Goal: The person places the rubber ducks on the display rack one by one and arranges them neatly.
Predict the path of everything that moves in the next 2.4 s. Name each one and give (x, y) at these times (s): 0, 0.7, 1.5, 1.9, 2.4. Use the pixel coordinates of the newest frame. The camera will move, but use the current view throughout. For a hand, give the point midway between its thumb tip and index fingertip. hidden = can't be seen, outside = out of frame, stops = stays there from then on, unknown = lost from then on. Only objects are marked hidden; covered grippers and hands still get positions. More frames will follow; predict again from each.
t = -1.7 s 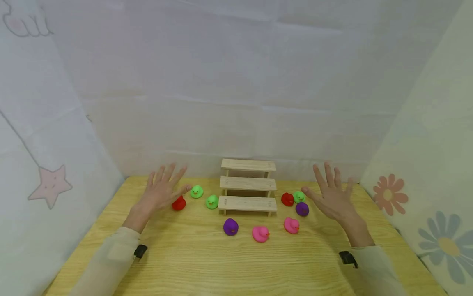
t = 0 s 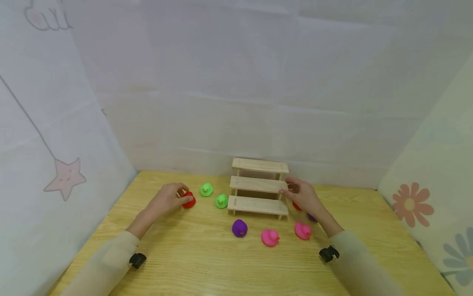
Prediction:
red rubber duck: (188, 200) (189, 199) (191, 195) (193, 186) (211, 179)
left hand: (185, 195) (185, 195) (187, 197) (191, 187) (208, 181)

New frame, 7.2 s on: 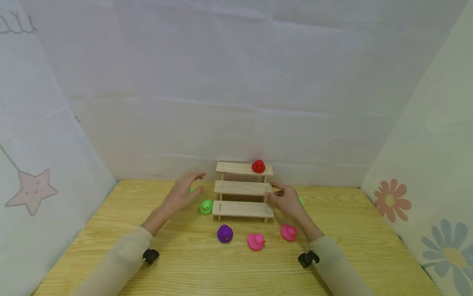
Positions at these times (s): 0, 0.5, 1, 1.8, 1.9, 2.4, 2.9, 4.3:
green rubber duck: (193, 192) (193, 192) (191, 196) (191, 195) (191, 196) (192, 196) (196, 185) (235, 169)
left hand: (199, 180) (192, 188) (188, 193) (187, 195) (186, 195) (186, 195) (193, 184) (231, 169)

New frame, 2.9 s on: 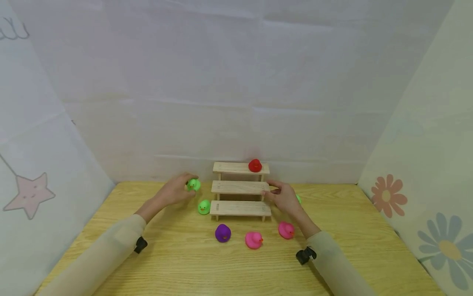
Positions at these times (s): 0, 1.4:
green rubber duck: (194, 185) (232, 169)
left hand: (190, 185) (228, 168)

